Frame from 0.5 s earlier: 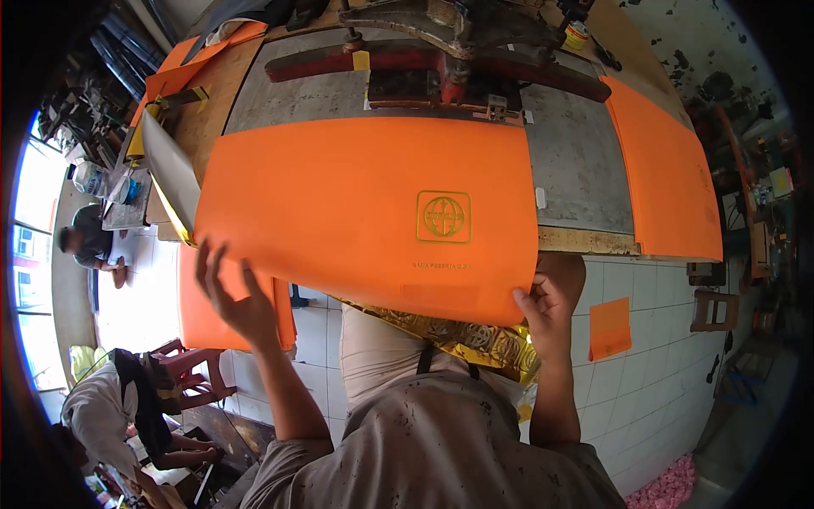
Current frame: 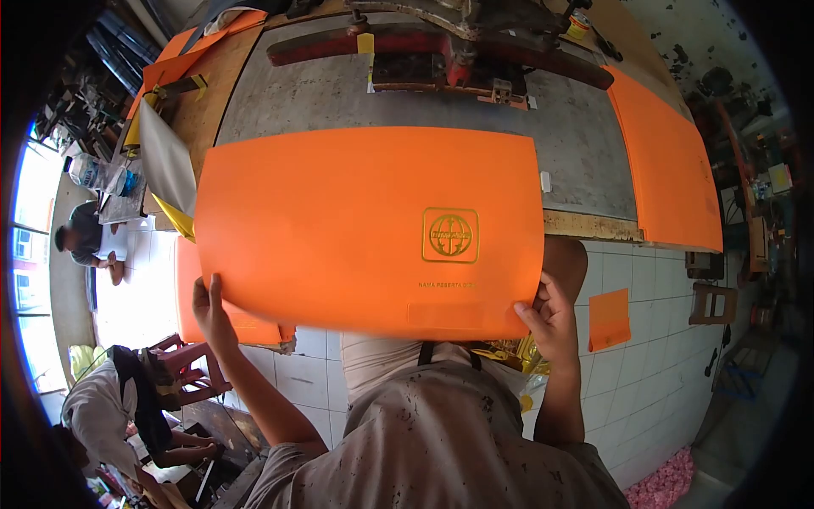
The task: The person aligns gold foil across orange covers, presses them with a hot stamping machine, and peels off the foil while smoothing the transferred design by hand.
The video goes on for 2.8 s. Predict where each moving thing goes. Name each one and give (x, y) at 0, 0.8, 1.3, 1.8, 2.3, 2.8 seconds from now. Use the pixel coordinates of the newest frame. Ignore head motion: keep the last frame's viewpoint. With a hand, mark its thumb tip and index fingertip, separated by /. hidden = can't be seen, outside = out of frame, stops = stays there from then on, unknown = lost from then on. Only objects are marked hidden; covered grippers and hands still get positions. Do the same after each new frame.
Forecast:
orange cover with gold globe logo: (369, 229) (354, 264) (360, 272) (368, 275) (371, 274) (374, 271)
left hand: (212, 276)/(218, 276) (202, 301)/(201, 290) (200, 306)/(199, 291) (199, 308)/(197, 291) (200, 309)/(192, 291) (201, 312)/(190, 291)
right hand: (518, 304)/(524, 269) (507, 322)/(524, 270) (522, 334)/(540, 276) (532, 333)/(550, 275) (535, 331)/(553, 274) (540, 327)/(557, 270)

